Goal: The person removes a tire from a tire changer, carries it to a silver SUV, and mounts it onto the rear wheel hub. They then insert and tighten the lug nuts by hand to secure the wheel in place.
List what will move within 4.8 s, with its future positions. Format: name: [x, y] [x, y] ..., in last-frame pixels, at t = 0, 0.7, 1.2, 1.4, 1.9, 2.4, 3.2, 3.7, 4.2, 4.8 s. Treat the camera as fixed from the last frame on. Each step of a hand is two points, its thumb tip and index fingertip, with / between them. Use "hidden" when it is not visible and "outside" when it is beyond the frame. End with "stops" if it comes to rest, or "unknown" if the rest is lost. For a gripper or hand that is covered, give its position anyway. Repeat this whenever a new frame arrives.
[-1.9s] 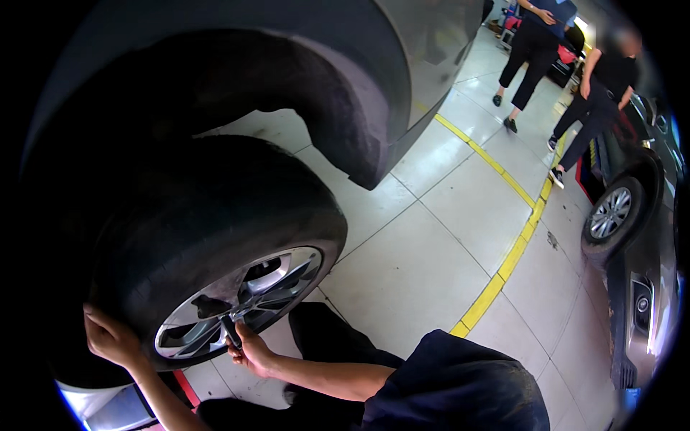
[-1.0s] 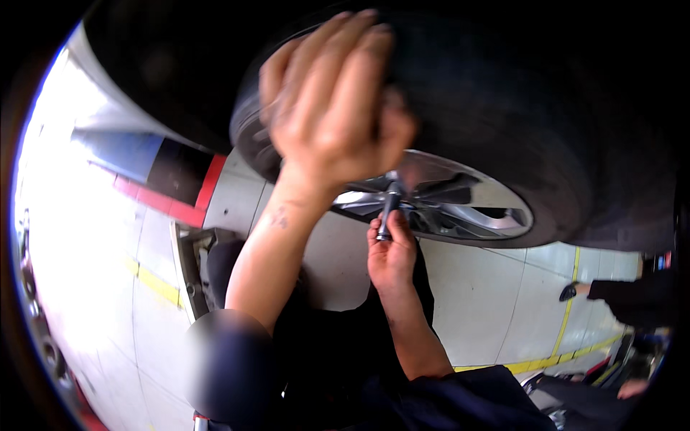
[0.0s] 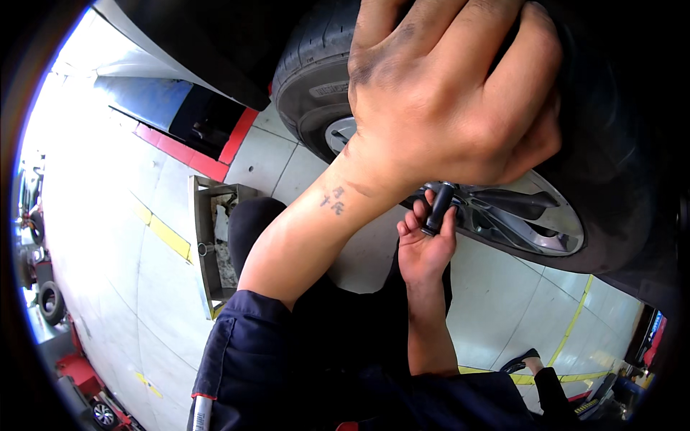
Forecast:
black lug nut socket: [438, 209] [436, 210] [434, 209] [443, 218] [446, 203] [443, 198] [435, 203] [432, 202] [423, 204] [411, 206]
right hand: [455, 206]/[431, 193] [453, 206]/[435, 195] [448, 206]/[440, 193] [454, 205]/[438, 191] [450, 200]/[439, 187] [453, 193]/[442, 180] [445, 198]/[429, 182] [448, 195]/[424, 184] [439, 202]/[426, 193] [405, 202]/[401, 201]

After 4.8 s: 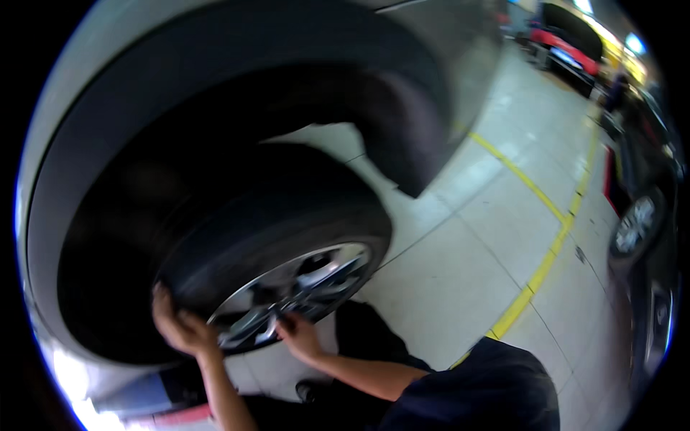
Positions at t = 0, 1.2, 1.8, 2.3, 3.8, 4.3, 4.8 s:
black lug nut socket: [285, 321] [292, 301] [294, 304] [290, 305] [286, 304] [286, 310] [282, 303]
left hand: [179, 309]/[163, 288] [177, 288]/[164, 265] [178, 291]/[164, 270] [172, 297]/[159, 272] unknown
right hand: [278, 324]/[279, 324] [288, 302]/[292, 298] [297, 301]/[293, 300] [292, 298]/[281, 300] [282, 305]/[283, 301] [284, 300]/[278, 307] [285, 296]/[274, 304]

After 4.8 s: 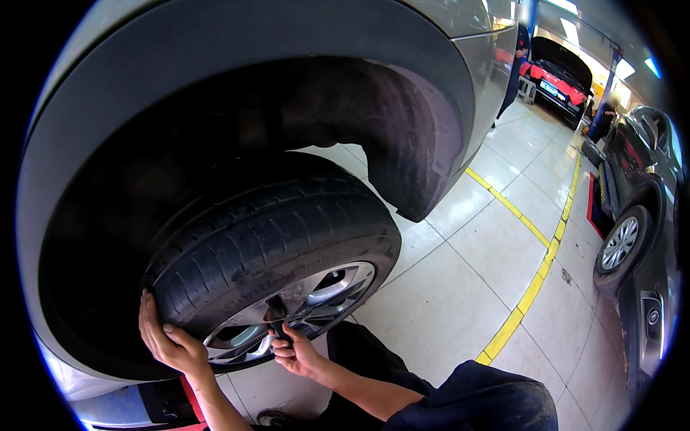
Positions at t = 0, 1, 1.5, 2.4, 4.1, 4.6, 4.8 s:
right hand: [284, 325]/[271, 333] [282, 322]/[271, 334] [280, 328]/[272, 334] [288, 325]/[274, 331] [291, 324]/[285, 325] stops

